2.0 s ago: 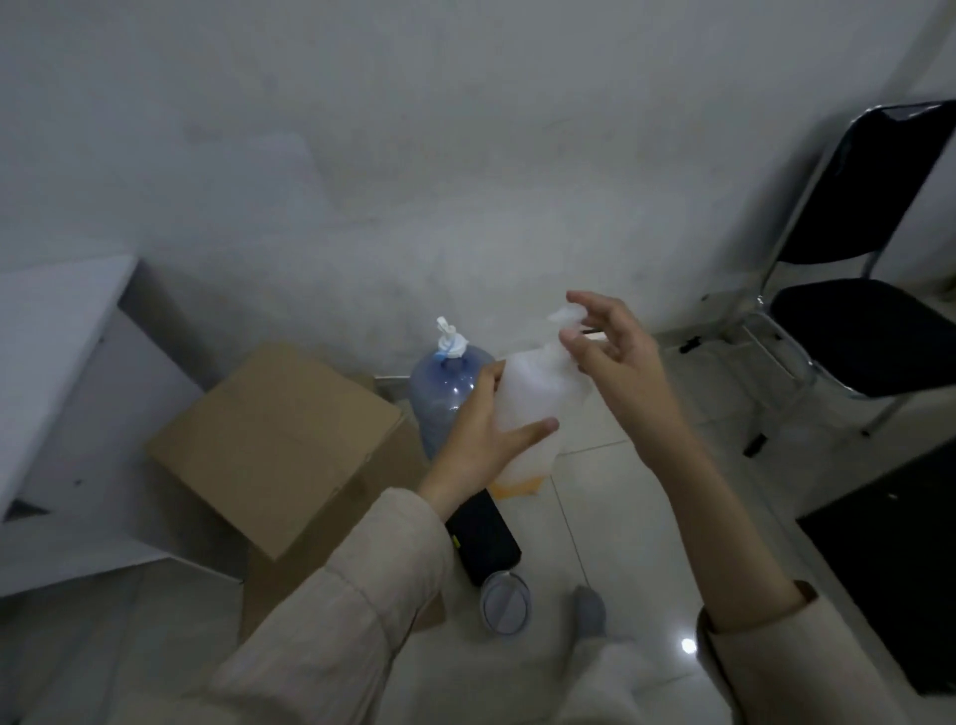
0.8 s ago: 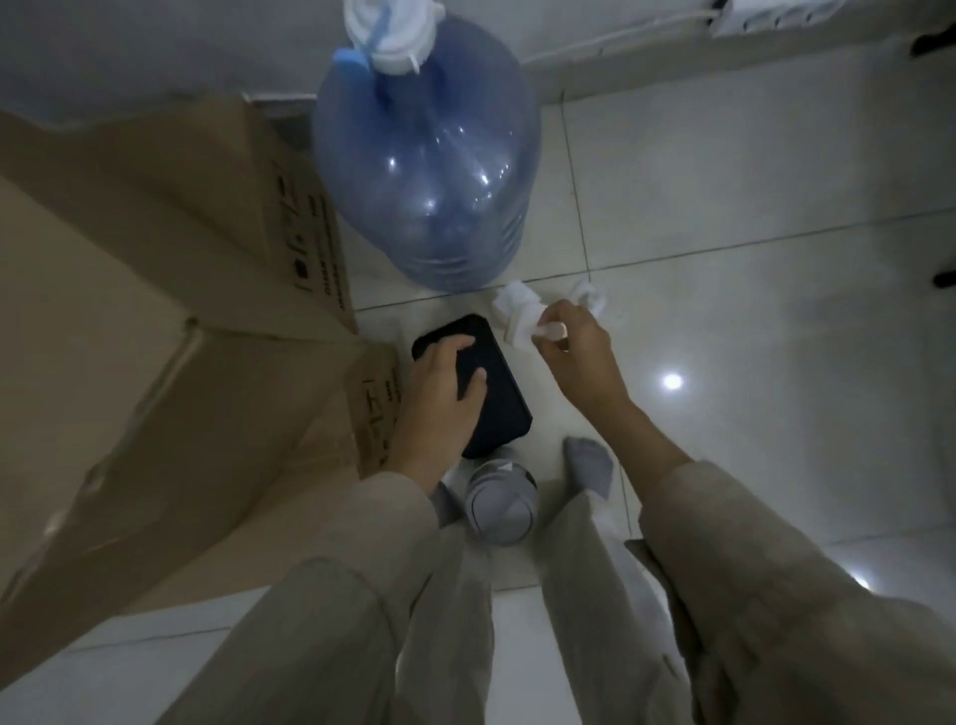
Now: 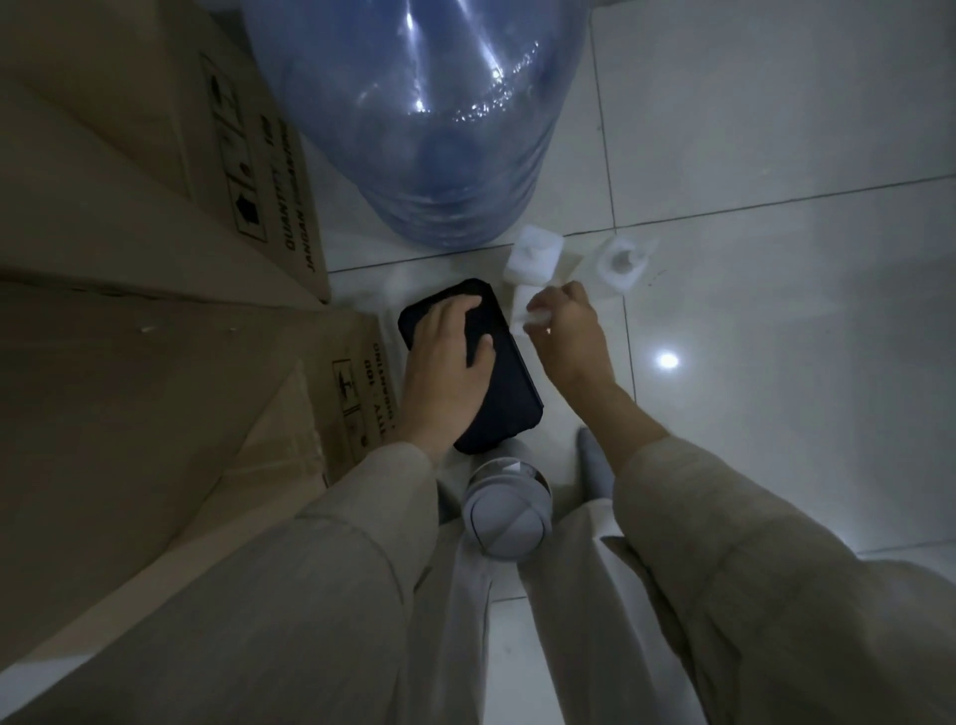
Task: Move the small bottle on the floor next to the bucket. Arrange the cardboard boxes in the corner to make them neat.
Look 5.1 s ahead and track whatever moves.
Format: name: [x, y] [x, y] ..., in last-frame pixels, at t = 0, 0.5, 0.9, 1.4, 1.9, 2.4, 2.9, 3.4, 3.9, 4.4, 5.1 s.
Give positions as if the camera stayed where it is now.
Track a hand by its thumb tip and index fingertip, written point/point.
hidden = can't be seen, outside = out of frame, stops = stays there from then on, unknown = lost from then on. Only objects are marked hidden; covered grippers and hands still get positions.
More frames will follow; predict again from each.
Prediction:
white pump bottle with orange liquid: [527, 309] [534, 314] [539, 317] [545, 321] [545, 321] [545, 321] [545, 321] [545, 321] [545, 321] [545, 321] hidden
cardboard box: [119, 404] [119, 404] [119, 404] outside outside outside outside outside outside stops
cardboard box: [276, 471] [276, 471] [276, 471] [276, 471] [276, 471] [276, 471] [276, 471] [276, 471] [132, 490] [109, 519] hidden
left hand: [486, 333]/[478, 294] [339, 323]/[351, 232] unknown
right hand: [533, 322]/[534, 308] [410, 245]/[387, 226] unknown

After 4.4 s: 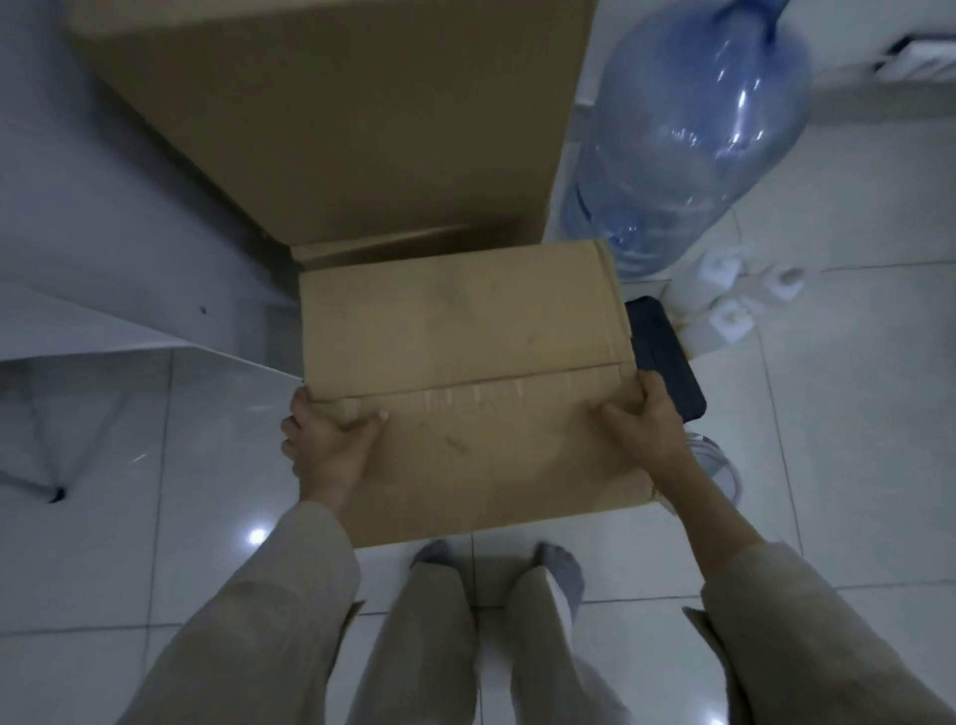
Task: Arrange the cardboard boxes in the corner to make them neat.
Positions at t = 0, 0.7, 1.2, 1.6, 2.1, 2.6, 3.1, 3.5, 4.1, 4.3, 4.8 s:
cardboard box: [358, 112] [358, 112] [358, 112] [358, 112] [358, 112] [358, 112] [358, 112] [358, 112] [385, 102] [376, 79] [381, 100]
cardboard box: [475, 389] hidden hidden outside outside outside outside outside outside outside outside

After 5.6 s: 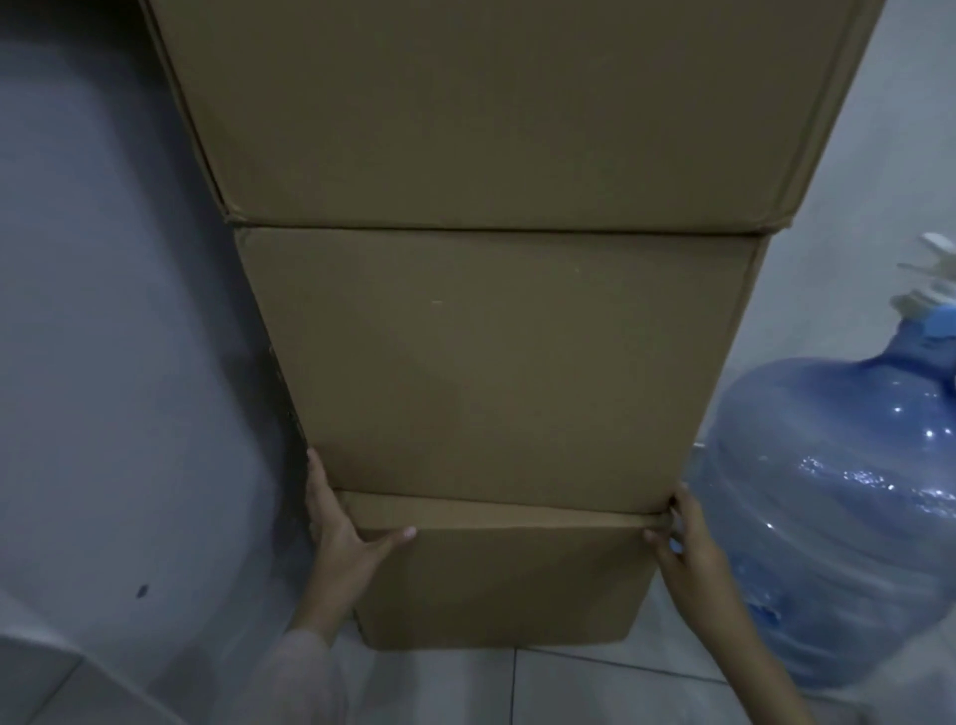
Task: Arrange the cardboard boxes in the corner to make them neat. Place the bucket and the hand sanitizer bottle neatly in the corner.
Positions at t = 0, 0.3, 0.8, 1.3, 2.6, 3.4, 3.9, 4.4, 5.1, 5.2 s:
cardboard box: [500, 366] [499, 352] [491, 336] [483, 331] [608, 430] stops
cardboard box: [500, 576] [494, 567] [468, 551] [465, 550] [520, 577] stops
blue water jug: [836, 508] [836, 508] [836, 508] [836, 508] [814, 496] [747, 465] [738, 480] [749, 510] stops
left hand: [425, 530]/[315, 445] [404, 518]/[306, 440] [378, 487]/[316, 439] [377, 489]/[313, 452] [800, 519]/[745, 443] [725, 533]/[687, 482] [700, 613]/[696, 569] [758, 653]/[779, 639] outside outside
right hand: [647, 536]/[653, 487] [637, 527]/[638, 490] [601, 517]/[623, 491] [598, 518]/[620, 498] [797, 519]/[852, 510] [717, 559]/[774, 520] [764, 621]/[769, 543] [933, 715]/[886, 670] outside outside

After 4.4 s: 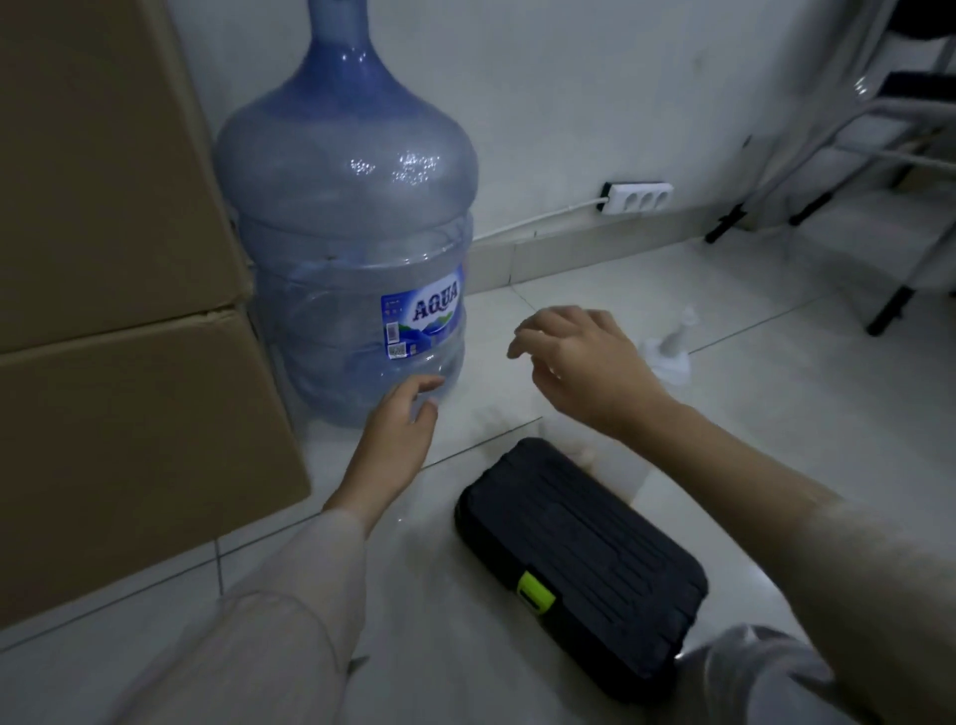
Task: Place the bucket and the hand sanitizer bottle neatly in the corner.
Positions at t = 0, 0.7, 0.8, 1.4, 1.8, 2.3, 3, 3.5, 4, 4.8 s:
white pump bottle with orange liquid: [612, 456] [640, 449] [646, 429] [494, 391] [479, 385] [442, 400] [244, 448] outside outside outside
white pump bottle: [579, 395] [579, 395] [579, 395] [579, 395] [577, 400] [577, 395] [415, 371] outside outside outside
left hand: [431, 399]/[446, 379] [581, 428]/[571, 375] [622, 452]/[588, 362] [546, 400]/[468, 325] [527, 388]/[442, 324] [481, 398]/[408, 355] [276, 451]/[179, 413] outside outside outside
right hand: [542, 362]/[512, 350] [667, 395]/[629, 369] [666, 344]/[638, 326] [598, 371]/[637, 332] [579, 399]/[582, 354] [561, 397]/[569, 349] [399, 404]/[380, 336] outside outside outside

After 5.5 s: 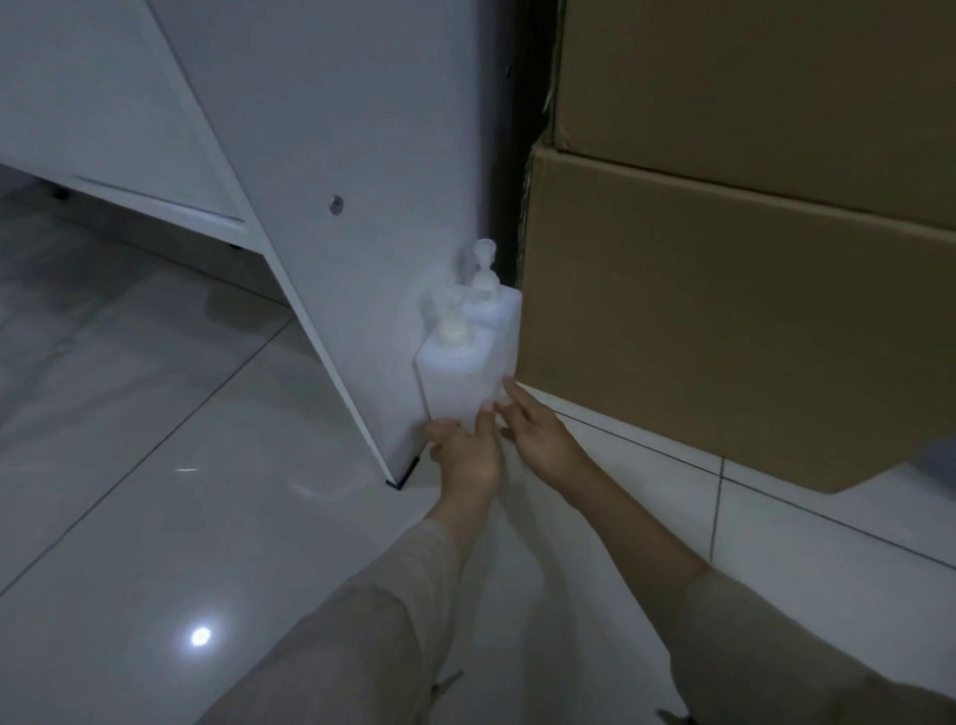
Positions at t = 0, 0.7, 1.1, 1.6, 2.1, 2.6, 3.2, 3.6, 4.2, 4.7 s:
white pump bottle with orange liquid: [459, 381] [457, 361] stops
white pump bottle with gray collar: outside outside outside outside outside [516, 403] [455, 432] [428, 428] hidden hidden
left hand: [486, 403]/[455, 421] [920, 461]/outside outside outside outside [587, 413]/[495, 374] [461, 466]/[403, 385] [442, 476]/[408, 436] outside outside
right hand: [501, 401]/[499, 378] outside outside outside outside [583, 462]/[591, 422] [473, 487]/[475, 477] [497, 530]/[455, 490] outside outside

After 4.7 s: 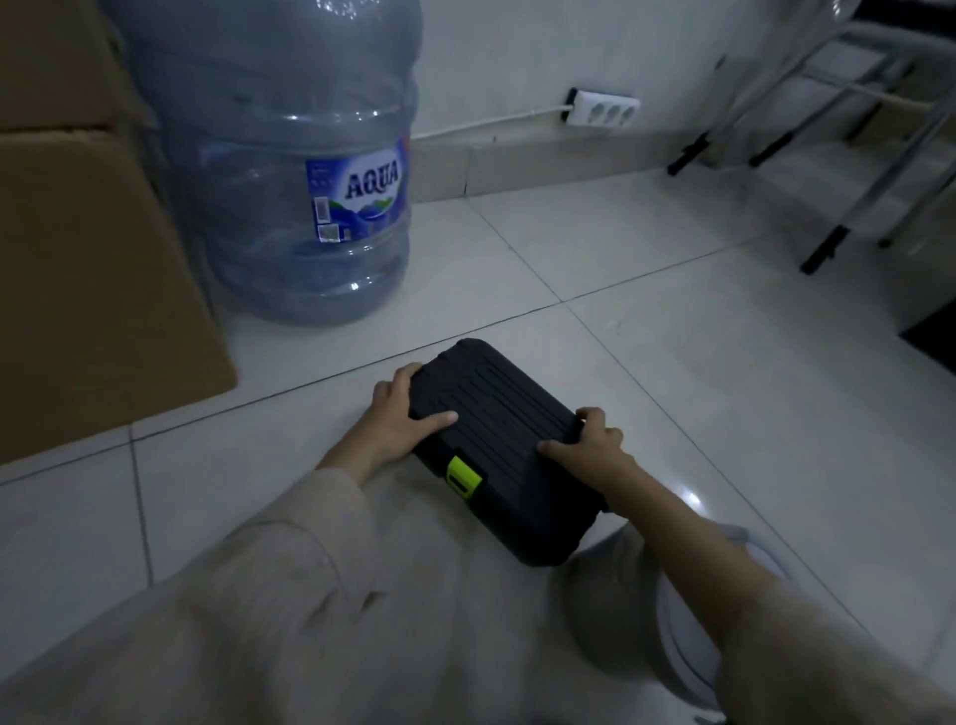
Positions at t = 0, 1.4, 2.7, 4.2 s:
black case with green latch: [505, 445] outside hidden outside
small gray lidded bucket: [665, 613] hidden [657, 561] [223, 397]
left hand: [455, 412]/[421, 365] outside [708, 577]/[667, 487] [88, 426]/[81, 412]
right hand: [536, 443]/[572, 419] [37, 588]/outside [756, 565]/[745, 557] [192, 355]/[216, 357]

